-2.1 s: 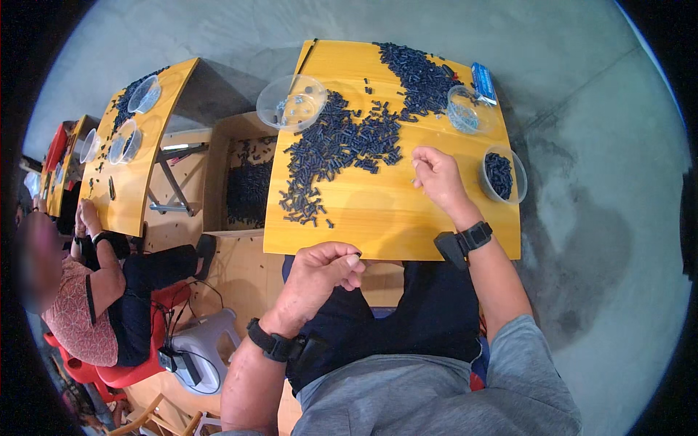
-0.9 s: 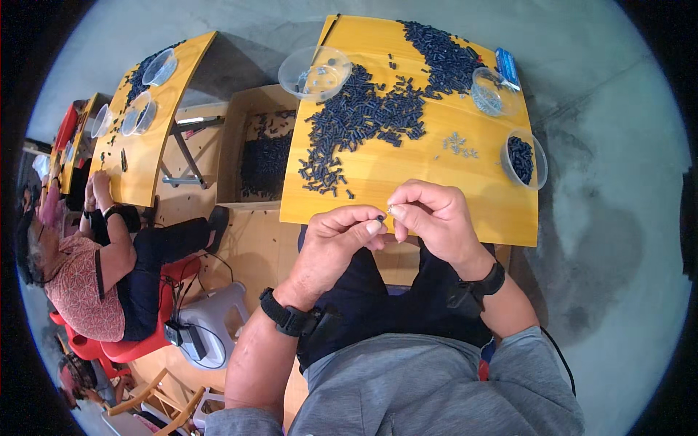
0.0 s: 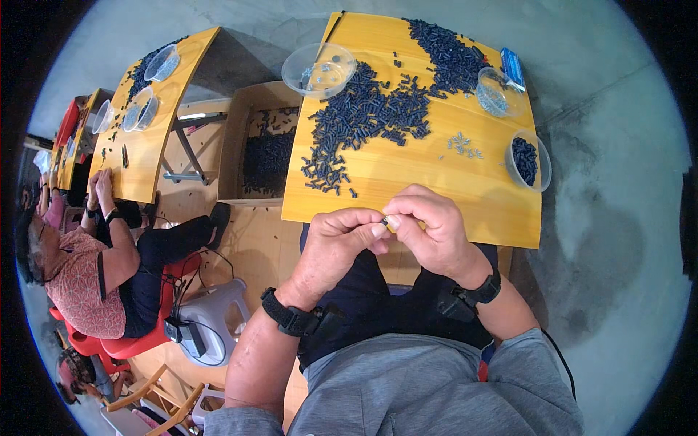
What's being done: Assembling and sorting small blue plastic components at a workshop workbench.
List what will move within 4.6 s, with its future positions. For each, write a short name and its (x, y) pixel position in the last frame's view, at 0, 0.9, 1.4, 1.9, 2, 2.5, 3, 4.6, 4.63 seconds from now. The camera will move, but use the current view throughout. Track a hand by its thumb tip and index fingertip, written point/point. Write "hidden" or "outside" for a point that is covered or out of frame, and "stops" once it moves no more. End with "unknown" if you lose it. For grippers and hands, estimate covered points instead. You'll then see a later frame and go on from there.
right hand: (395, 218)/(391, 216) (397, 213)/(389, 221) (395, 223)/(390, 219) (393, 222)/(390, 216) (393, 222)/(390, 217) (392, 224)/(392, 220) (389, 231)/(387, 223) (405, 141)/(404, 134) (404, 139)/(402, 131)

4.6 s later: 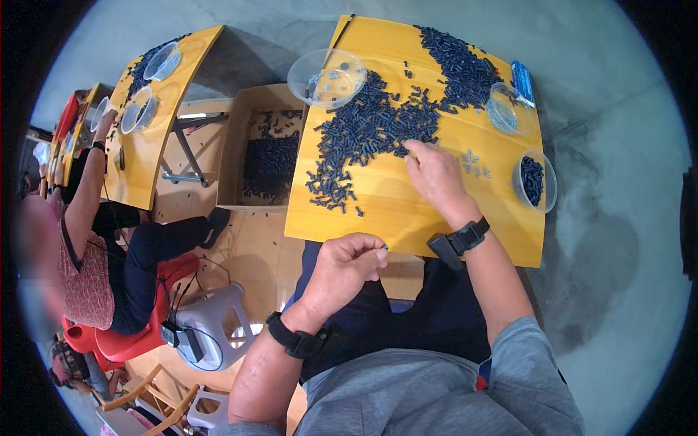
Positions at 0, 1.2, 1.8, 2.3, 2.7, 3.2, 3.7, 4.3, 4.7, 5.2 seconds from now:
right hand: (413, 156)/(412, 147) (377, 157)/(375, 151) (398, 169)/(400, 157) (395, 158)/(402, 160) (405, 167)/(410, 170) (403, 168)/(404, 167) (408, 178)/(403, 175) (400, 227)/(391, 222) (397, 228)/(390, 227) (396, 230)/(388, 229)

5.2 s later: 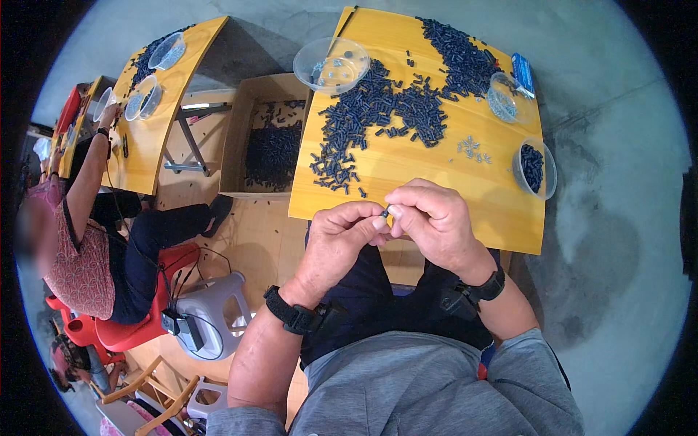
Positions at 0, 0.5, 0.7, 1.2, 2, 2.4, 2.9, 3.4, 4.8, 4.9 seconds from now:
small dark blue plastic sleeve: (384, 215) (383, 215) (386, 215) (393, 215) (396, 228) (393, 226) (401, 226) (401, 240) (393, 236) (394, 240)
left hand: (379, 219)/(387, 214) (381, 221)/(388, 217) (384, 222)/(390, 220) (387, 223)/(395, 219) (394, 234)/(400, 231) (393, 231)/(398, 230) (396, 235)/(400, 227) (397, 245)/(404, 245) (389, 243)/(397, 241) (394, 249)/(402, 241)
right hand: (398, 207)/(391, 205) (395, 210)/(392, 205) (393, 216)/(391, 211) (408, 205)/(395, 212) (401, 215)/(399, 227) (400, 212)/(399, 224) (413, 198)/(406, 248) (404, 211)/(410, 264) (404, 211)/(400, 261) (403, 216)/(397, 259)

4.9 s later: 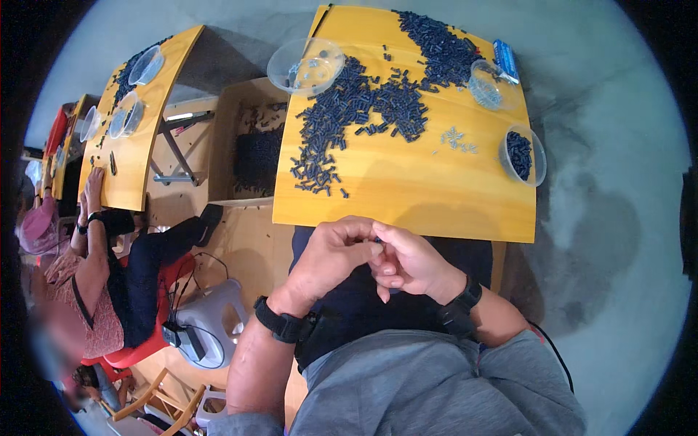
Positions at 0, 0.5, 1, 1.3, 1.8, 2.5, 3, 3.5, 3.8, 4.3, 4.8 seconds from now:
small dark blue plastic sleeve: hidden hidden hidden hidden (364, 139) (367, 157) (370, 170) (366, 192) (363, 198) (355, 211) (358, 217)
left hand: (378, 249)/(386, 241) (365, 235)/(363, 224) (361, 233)/(359, 224) (358, 231)/(356, 223) (356, 228)/(353, 222) (356, 229)/(351, 223) (347, 220)/(345, 211) (348, 215)/(348, 202) (349, 217)/(347, 198) (348, 210)/(353, 204) (355, 228)/(361, 230)
right hand: (385, 215)/(382, 260) (519, 143)/(524, 155) (400, 137)/(399, 132) (364, 132)/(365, 129) (373, 137)/(377, 135) (377, 153)/(380, 152) (374, 171)/(372, 173) (376, 188)/(368, 189) (376, 187)/(369, 195) (365, 205)/(356, 207) (364, 230)/(356, 231)

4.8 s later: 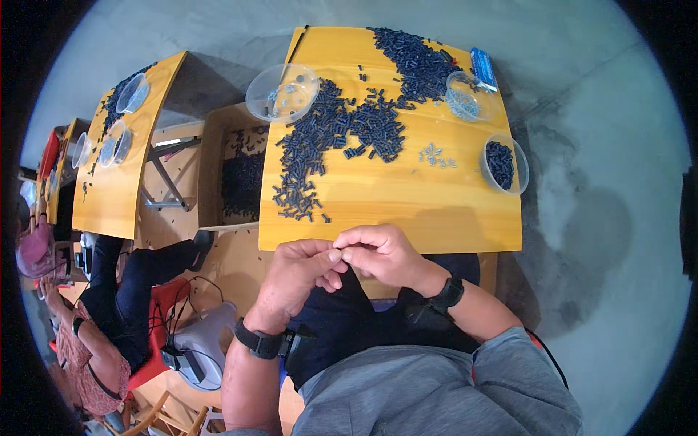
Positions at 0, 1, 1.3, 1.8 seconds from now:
right hand: (345, 254)/(338, 255) (419, 174)/(420, 177) (405, 187)/(402, 191) (376, 237)/(365, 238)

